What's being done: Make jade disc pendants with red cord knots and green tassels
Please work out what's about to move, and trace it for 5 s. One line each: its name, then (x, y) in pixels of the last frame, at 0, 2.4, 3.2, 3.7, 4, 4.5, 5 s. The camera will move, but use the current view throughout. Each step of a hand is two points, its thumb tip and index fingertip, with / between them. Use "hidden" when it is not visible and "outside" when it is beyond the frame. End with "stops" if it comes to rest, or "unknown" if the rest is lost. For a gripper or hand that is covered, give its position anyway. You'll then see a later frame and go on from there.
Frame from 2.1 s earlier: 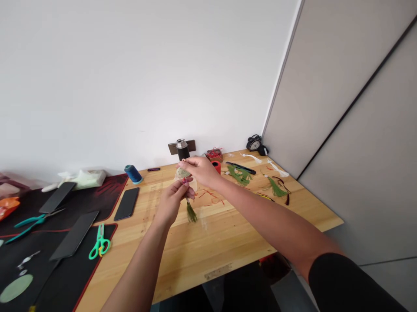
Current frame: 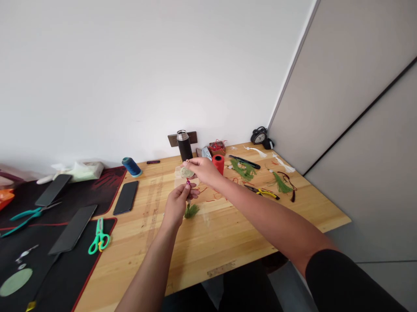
left hand: (192, 183)/(195, 186) (190, 192)/(194, 191) (188, 190)/(195, 191) (177, 177)/(189, 186) (182, 183)/(189, 186) (182, 178)/(188, 184) (189, 182)/(189, 185)

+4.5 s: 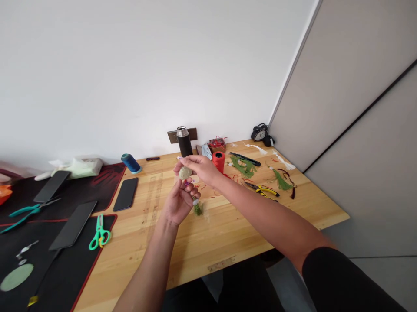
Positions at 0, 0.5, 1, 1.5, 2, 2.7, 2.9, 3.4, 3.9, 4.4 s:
left hand: (182, 175)/(188, 181) (190, 179)/(190, 182) (196, 189)/(194, 184) (193, 188)/(196, 186) (191, 188)/(196, 189) (193, 190)/(197, 191) (193, 190)/(196, 192) (191, 190)/(193, 194) (190, 190)/(193, 191) (180, 181)/(195, 182)
right hand: (178, 158)/(177, 168) (180, 159)/(179, 165) (184, 156)/(184, 164) (182, 158)/(182, 165) (182, 160)/(182, 166) (180, 160)/(180, 167) (180, 160)/(180, 167) (179, 161)/(179, 168) (180, 160)/(179, 167) (175, 149)/(173, 157)

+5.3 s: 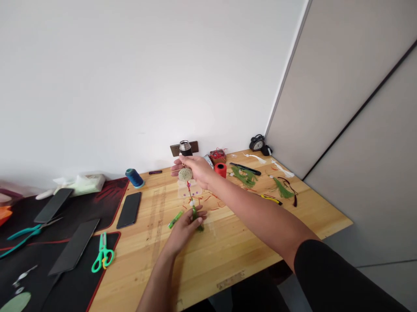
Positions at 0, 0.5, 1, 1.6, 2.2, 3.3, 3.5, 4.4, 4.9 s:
jade disc pendant with green tassel: (190, 191) (189, 191) (189, 190) (189, 192) (187, 193) (156, 209) (151, 209) (154, 208) (155, 207)
left hand: (202, 217)/(203, 207) (181, 195)/(184, 187) (189, 191)/(189, 188) (192, 192)/(192, 191) (194, 201)/(192, 193) (153, 244)/(159, 255) (152, 242)/(154, 259) (146, 242)/(145, 258) (147, 239)/(145, 256)
right hand: (177, 155)/(175, 163) (177, 158)/(175, 165) (177, 159)/(175, 166) (176, 162)/(175, 170) (174, 162)/(173, 171) (151, 178)/(148, 183) (151, 178)/(148, 183) (153, 181)/(155, 185) (153, 182)/(155, 186)

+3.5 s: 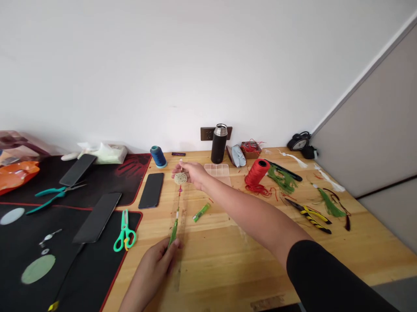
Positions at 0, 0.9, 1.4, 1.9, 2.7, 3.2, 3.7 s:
left hand: (182, 238)/(180, 254) (170, 231)/(167, 247) (171, 228)/(167, 244) (172, 231)/(168, 246) (178, 250)/(174, 263) unknown
right hand: (180, 161)/(177, 167) (177, 163)/(179, 169) (177, 164)/(179, 169) (178, 165)/(182, 171) (176, 166)/(174, 167) (179, 166)/(177, 168) (177, 172)/(175, 174)

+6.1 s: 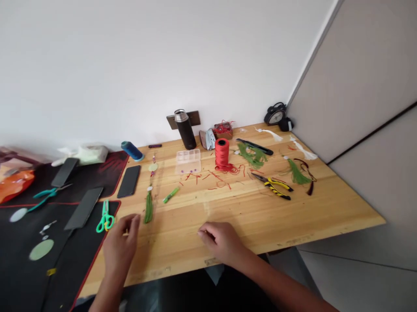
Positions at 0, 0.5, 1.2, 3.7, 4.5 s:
green lighter: (171, 194) (174, 195) (169, 174) (172, 176) (172, 176)
pale green jade disc with beaded cord: (42, 250) (42, 250) (42, 250) (136, 207) (205, 220)
left hand: (139, 213)/(139, 213) (172, 199)/(172, 198) (167, 177)/(164, 178) (140, 200)/(135, 203) (209, 217)/(205, 221)
right hand: (201, 232)/(200, 238) (201, 232)/(199, 237) (202, 233)/(201, 239) (199, 235)/(199, 239) (221, 206)/(210, 211)

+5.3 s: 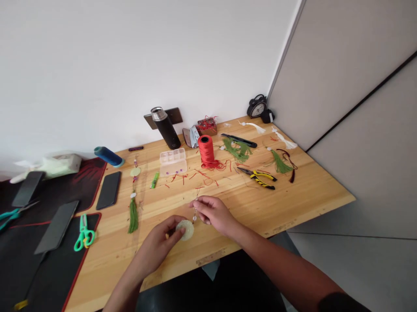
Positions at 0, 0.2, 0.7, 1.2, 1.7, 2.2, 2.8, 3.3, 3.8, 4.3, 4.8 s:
pale green jade disc with beaded cord: (185, 230) (187, 225) (189, 232) (189, 231) (180, 217) (183, 215) (188, 215) (190, 218) (193, 219) (195, 223) (191, 215)
left hand: (187, 225)/(189, 226) (187, 224)/(188, 225) (188, 231)/(190, 226) (185, 233)/(188, 229) (178, 221)/(176, 220) (179, 219)/(176, 219) (188, 219)/(185, 219) (177, 212)/(182, 206) (186, 221)/(187, 231) (190, 232)/(190, 245) (187, 222)/(190, 235)
right hand: (192, 203)/(189, 209) (193, 203)/(191, 209) (192, 201)/(191, 206) (188, 200)/(186, 202) (192, 211)/(191, 213) (208, 204)/(206, 203) (192, 223)/(194, 223) (194, 222)/(199, 225) (199, 218)/(201, 221) (200, 214)/(205, 222) (197, 220)/(197, 218)

